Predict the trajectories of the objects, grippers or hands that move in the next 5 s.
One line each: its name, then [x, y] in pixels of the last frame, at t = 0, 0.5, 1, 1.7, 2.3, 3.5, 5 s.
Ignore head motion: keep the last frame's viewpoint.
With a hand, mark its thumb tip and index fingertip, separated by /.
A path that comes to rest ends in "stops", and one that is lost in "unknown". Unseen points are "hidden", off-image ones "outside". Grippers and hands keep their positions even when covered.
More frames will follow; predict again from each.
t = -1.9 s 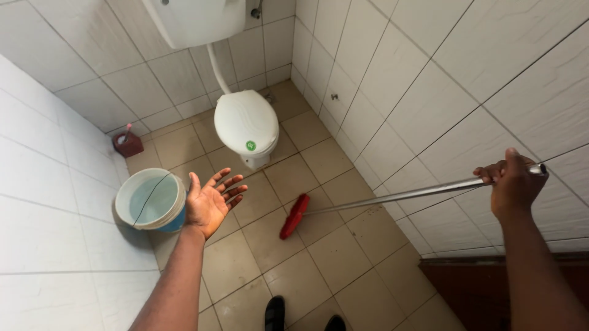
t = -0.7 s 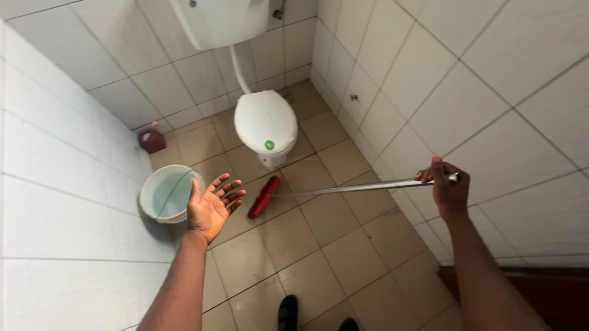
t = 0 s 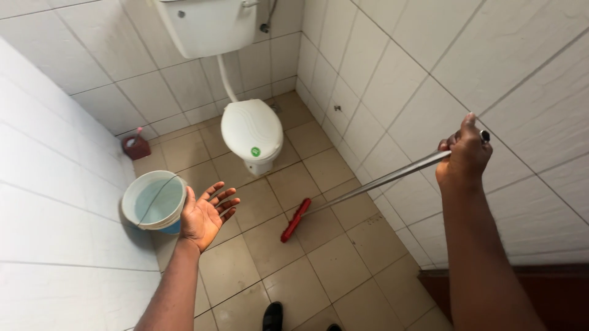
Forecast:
red broom with metal handle: [364, 188] [279, 177] [350, 197] [295, 201] [222, 235] [237, 261] [323, 222]
left hand: [186, 185]/[223, 184] [145, 202]/[187, 198] [191, 195]/[226, 193] [304, 227]/[294, 194] [267, 228]/[272, 221] [279, 251]/[284, 246] [350, 210]/[359, 200]
right hand: [473, 114]/[468, 137] [372, 147]/[366, 168] [468, 156]/[463, 175] [358, 125]/[357, 158] [277, 206]/[288, 228] [304, 238]/[307, 242] [383, 181]/[404, 205]

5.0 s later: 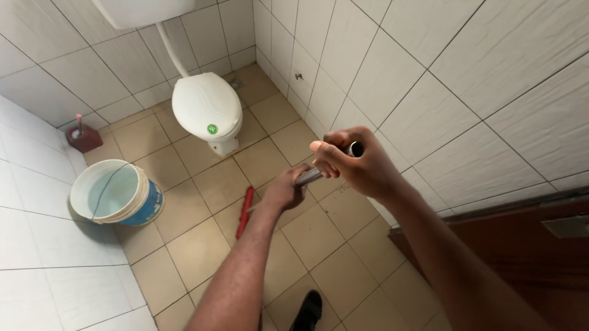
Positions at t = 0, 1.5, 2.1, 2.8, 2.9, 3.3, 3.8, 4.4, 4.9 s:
red broom with metal handle: [267, 200] [226, 143] [329, 139] [326, 90] [320, 78] [326, 91] [357, 85] [313, 72] [359, 99]
left hand: [304, 184]/[312, 173] [269, 158]/[264, 148] [360, 151]/[365, 143] [347, 113]/[351, 108] [334, 107]/[337, 104] [338, 128]/[342, 128] [382, 121]/[388, 122] [321, 109]/[326, 102] [383, 137]/[390, 136]
right hand: [315, 147]/[339, 170] [288, 126]/[281, 144] [408, 92]/[415, 119] [391, 74]/[383, 92] [373, 65]/[367, 88] [382, 92]/[373, 109] [444, 56]/[436, 78] [353, 72]/[345, 90] [445, 83]/[429, 101]

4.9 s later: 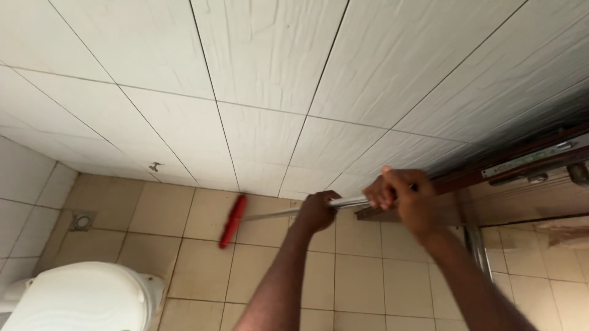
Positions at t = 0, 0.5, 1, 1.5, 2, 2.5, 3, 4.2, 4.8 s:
red broom with metal handle: [288, 212] [231, 209] [199, 211] [305, 227] outside outside outside outside outside
left hand: [335, 208]/[339, 200] [281, 191]/[283, 191] [242, 200]/[238, 194] [332, 204]/[334, 198] [366, 270]/[371, 262] [387, 306]/[393, 296] outside outside outside
right hand: [387, 165]/[391, 201] [339, 130]/[331, 178] [258, 169]/[271, 197] [384, 165]/[397, 195] [472, 312]/[490, 318] outside outside outside outside

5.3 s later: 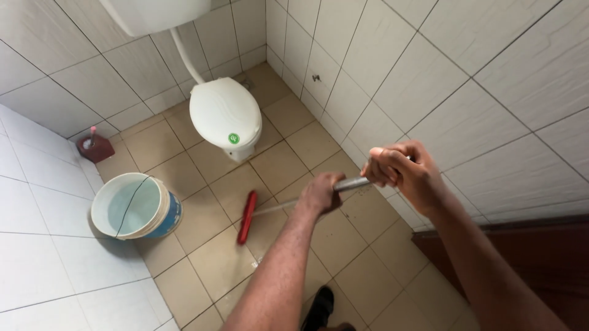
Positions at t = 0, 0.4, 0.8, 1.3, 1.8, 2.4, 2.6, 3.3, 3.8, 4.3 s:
red broom with metal handle: [290, 203] [255, 173] [276, 180] [351, 182] [277, 153] [129, 113] [122, 118] [183, 127] [181, 127] [240, 166]
left hand: [330, 193]/[342, 189] [288, 187]/[294, 182] [309, 195]/[313, 187] [399, 177]/[398, 180] [325, 148]/[322, 156] [174, 129]/[178, 129] [165, 138]/[165, 130] [227, 154]/[232, 139] [232, 141]/[240, 140] [279, 190]/[285, 177]
right hand: [384, 152]/[402, 178] [308, 185]/[315, 196] [337, 186]/[352, 202] [446, 141]/[472, 162] [349, 95]/[370, 114] [157, 111]/[166, 124] [146, 116]/[168, 127] [216, 115]/[230, 130] [219, 85]/[238, 100] [299, 164]/[305, 182]

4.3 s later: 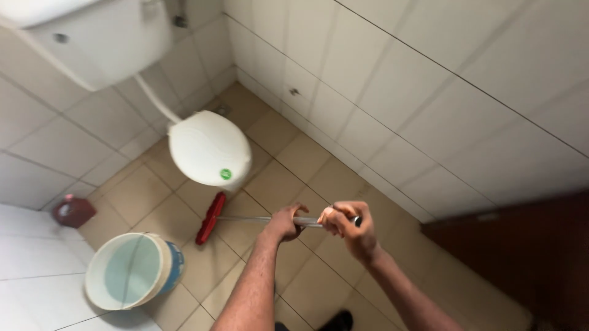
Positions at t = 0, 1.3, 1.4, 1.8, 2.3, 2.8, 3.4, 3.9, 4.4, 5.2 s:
red broom with metal handle: [260, 219] [376, 176] [377, 177] [411, 165] [354, 127] [413, 159] [410, 137] [404, 156] [496, 242] [558, 283]
left hand: [302, 228]/[304, 212] [382, 198]/[385, 191] [394, 196]/[391, 193] [440, 185]/[443, 183] [369, 157]/[368, 145] [434, 188]/[440, 185] [430, 165]/[437, 160] [413, 181]/[420, 172] [489, 272]/[503, 275] [528, 292]/[539, 297]
right hand: [331, 213]/[343, 231] [451, 194]/[449, 213] [457, 194]/[452, 212] [535, 155]/[544, 178] [420, 139]/[414, 149] [522, 159]/[512, 173] [516, 139]/[506, 154] [482, 170]/[477, 183] outside outside

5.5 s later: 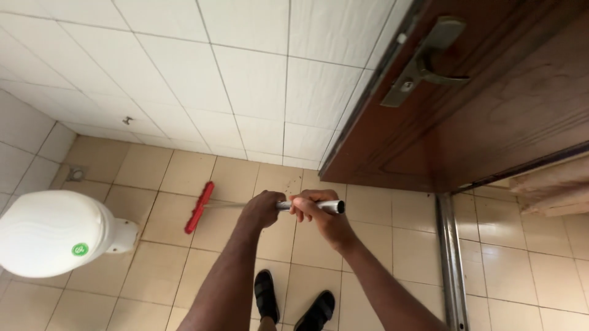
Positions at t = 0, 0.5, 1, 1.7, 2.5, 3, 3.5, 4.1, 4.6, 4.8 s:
red broom with metal handle: [239, 204] [257, 202] [238, 186] [181, 184] [198, 186] [122, 226] [227, 197] [265, 207] [236, 246] [261, 237]
left hand: [275, 208]/[284, 204] [297, 209]/[308, 207] [281, 191]/[297, 183] [228, 183]/[230, 179] [259, 165]/[265, 160] [198, 201]/[190, 195] [274, 185]/[275, 183] [295, 184]/[297, 181] [275, 211]/[269, 205] [299, 199]/[294, 193]
right hand: [298, 199]/[303, 218] [324, 190]/[324, 211] [294, 166]/[293, 185] [218, 153]/[228, 171] [241, 109]/[260, 128] [166, 173]/[188, 184] [275, 145]/[290, 159] [312, 157]/[331, 173] [271, 203]/[293, 212] [299, 180]/[311, 190]

